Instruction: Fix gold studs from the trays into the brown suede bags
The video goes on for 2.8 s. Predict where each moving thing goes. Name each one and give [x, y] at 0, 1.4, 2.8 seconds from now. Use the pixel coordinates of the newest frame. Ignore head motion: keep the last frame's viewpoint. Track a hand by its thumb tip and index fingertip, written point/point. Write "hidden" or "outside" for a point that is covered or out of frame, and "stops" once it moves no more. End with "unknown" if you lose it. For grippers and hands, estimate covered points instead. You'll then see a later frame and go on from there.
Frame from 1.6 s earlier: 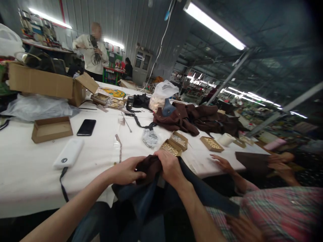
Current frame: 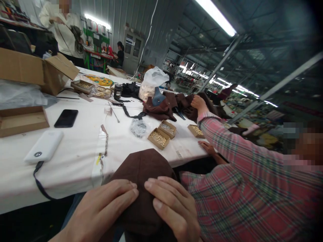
brown suede bag with blue lining: [143, 192] [142, 203] [142, 206]
left hand: [120, 203]/[137, 192] [119, 217]/[134, 210] [121, 218]/[122, 221]
right hand: [166, 203]/[156, 205] [167, 218]/[154, 229] [176, 224]/[162, 240]

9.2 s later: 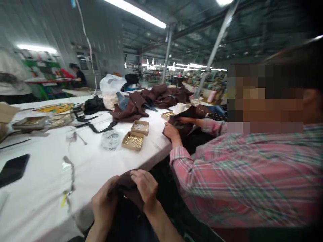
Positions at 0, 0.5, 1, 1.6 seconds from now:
brown suede bag with blue lining: [129, 200] [126, 198] [126, 185] [127, 176]
left hand: [113, 188]/[117, 180] [114, 188]/[118, 181] [120, 177]/[121, 171] [134, 144]/[133, 142]
right hand: [133, 182]/[130, 178] [132, 172]/[128, 168] [132, 160]/[129, 159] [133, 161]/[128, 157]

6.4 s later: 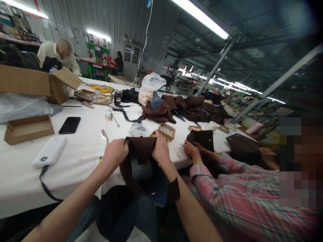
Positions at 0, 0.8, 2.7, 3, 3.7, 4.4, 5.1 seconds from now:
brown suede bag with blue lining: [144, 168] [141, 176] [143, 184] [144, 182] [145, 178] stops
left hand: [128, 140]/[126, 146] [132, 153]/[129, 145] [144, 143]/[140, 142] [141, 158]/[138, 149] [140, 154]/[136, 152] [141, 155]/[136, 152] unknown
right hand: [152, 142]/[154, 132] [134, 143]/[133, 143] [129, 172]/[127, 172] [154, 145]/[152, 147] [144, 157]/[143, 159] [147, 160]/[143, 160] [146, 156]/[142, 157]

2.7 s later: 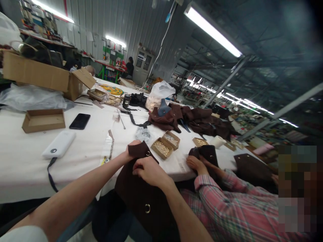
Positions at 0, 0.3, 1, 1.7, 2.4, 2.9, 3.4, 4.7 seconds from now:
brown suede bag with blue lining: [144, 192] [144, 190] [145, 185] [144, 185] [146, 186] [147, 184] [149, 180] [150, 180]
left hand: [148, 149]/[144, 147] [143, 164]/[141, 154] [142, 159]/[138, 157] [143, 161]/[138, 157] unknown
right hand: [132, 176]/[129, 177] [158, 153]/[155, 154] [147, 163]/[145, 165] [149, 166]/[145, 166] [148, 163]/[144, 163] [148, 160]/[146, 158] [147, 160]/[149, 157] [148, 149]/[144, 141]

